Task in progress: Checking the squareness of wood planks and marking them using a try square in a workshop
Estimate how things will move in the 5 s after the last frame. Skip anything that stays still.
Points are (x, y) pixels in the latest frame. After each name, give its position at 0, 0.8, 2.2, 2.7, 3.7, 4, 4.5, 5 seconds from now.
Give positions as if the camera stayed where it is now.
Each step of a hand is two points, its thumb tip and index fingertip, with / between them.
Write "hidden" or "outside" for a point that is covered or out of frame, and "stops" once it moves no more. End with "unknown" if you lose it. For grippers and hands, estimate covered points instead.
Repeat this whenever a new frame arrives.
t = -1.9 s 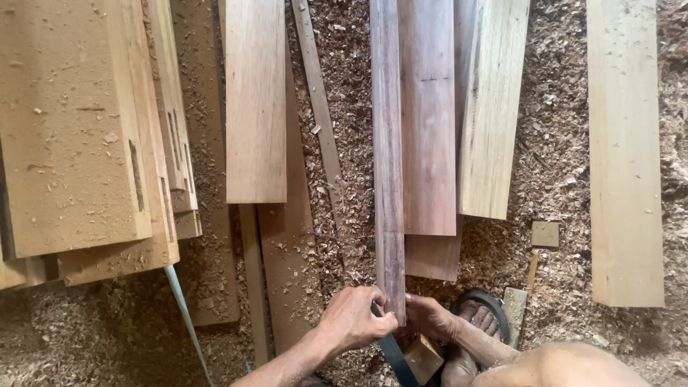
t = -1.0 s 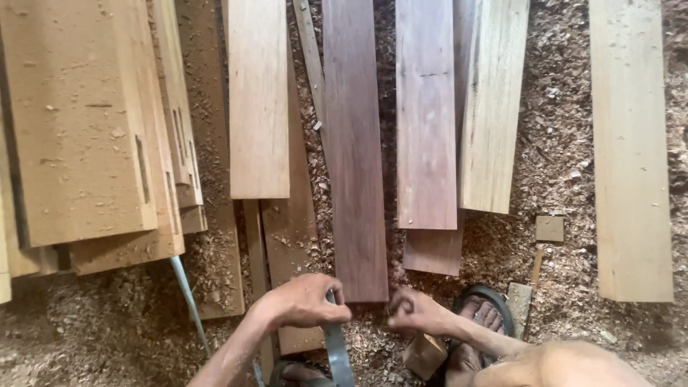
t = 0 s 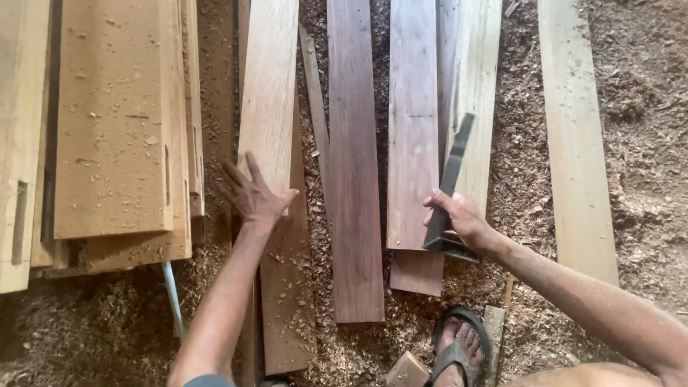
metal try square with black handle: (447, 188) (413, 184) (430, 179) (446, 173) (363, 185) (361, 187) stops
light peach-colored plank: (268, 108) (306, 146) (355, 157) (381, 160) (401, 162) stops
left hand: (300, 191)/(248, 151) (319, 282)/(265, 251) (387, 300)/(360, 261) (438, 317)/(393, 251) (340, 204)/(341, 209) (332, 206)/(330, 211) stops
right hand: (431, 190)/(423, 205) (405, 203)/(399, 211) (419, 185)/(414, 193) (436, 174)/(428, 183) (423, 188)/(426, 195) (432, 185)/(440, 164) (430, 187)/(433, 167) (431, 187)/(432, 169)

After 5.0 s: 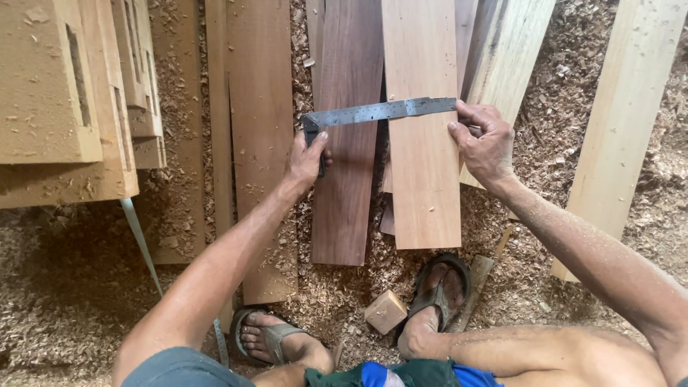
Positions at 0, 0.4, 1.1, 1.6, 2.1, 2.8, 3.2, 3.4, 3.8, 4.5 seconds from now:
metal try square with black handle: (359, 114) (360, 114) (326, 108) (325, 109) outside (287, 54) (301, 76) (300, 79) (315, 76) (326, 74)
light peach-colored plank: (421, 89) (421, 89) outside (409, 59) (311, 65) stops
pale yellow plank with dark streaks: (510, 75) (510, 75) (510, 75) (510, 75) (510, 75) (504, 93) (536, 114) (528, 130) (491, 118) (462, 154)
left hand: (323, 133)/(322, 139) (325, 133)/(324, 138) (295, 129)/(289, 144) (293, 133)/(290, 141) (216, 49)/(215, 65) (251, 92)/(243, 105) (264, 104)/(258, 115) (265, 106)/(260, 117) (279, 103)/(271, 112) (294, 102)/(289, 115)
right hand: (452, 123)/(458, 101) (453, 123)/(459, 100) (434, 139)/(451, 149) (430, 141)/(445, 157) (328, 323)/(330, 304) (447, 151)/(501, 125) (485, 194)/(527, 157) (504, 228)/(524, 213) (471, 217)/(467, 210) (469, 254)/(473, 241)

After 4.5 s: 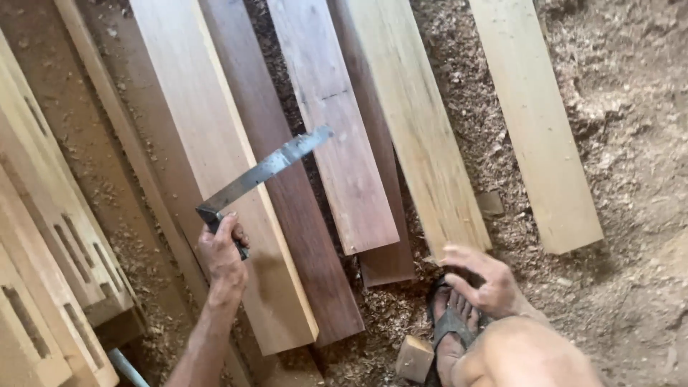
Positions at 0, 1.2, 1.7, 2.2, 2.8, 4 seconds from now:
metal try square with black handle: (251, 180) (361, 226) (361, 227) (362, 227) (361, 228) (339, 222)
pale yellow plank with dark streaks: (417, 129) (417, 129) (417, 129) (417, 129) (417, 129) (423, 116)
left hand: (233, 215)/(234, 227) (330, 245)/(329, 255) (332, 248)/(331, 256) (332, 247)/(332, 256) (329, 247)/(329, 257) (313, 245)/(310, 250)
right hand: (452, 272)/(450, 257) (433, 235)/(445, 205) (432, 234)/(444, 204) (432, 234)/(445, 205) (432, 235)/(445, 207) (425, 246)/(441, 203)

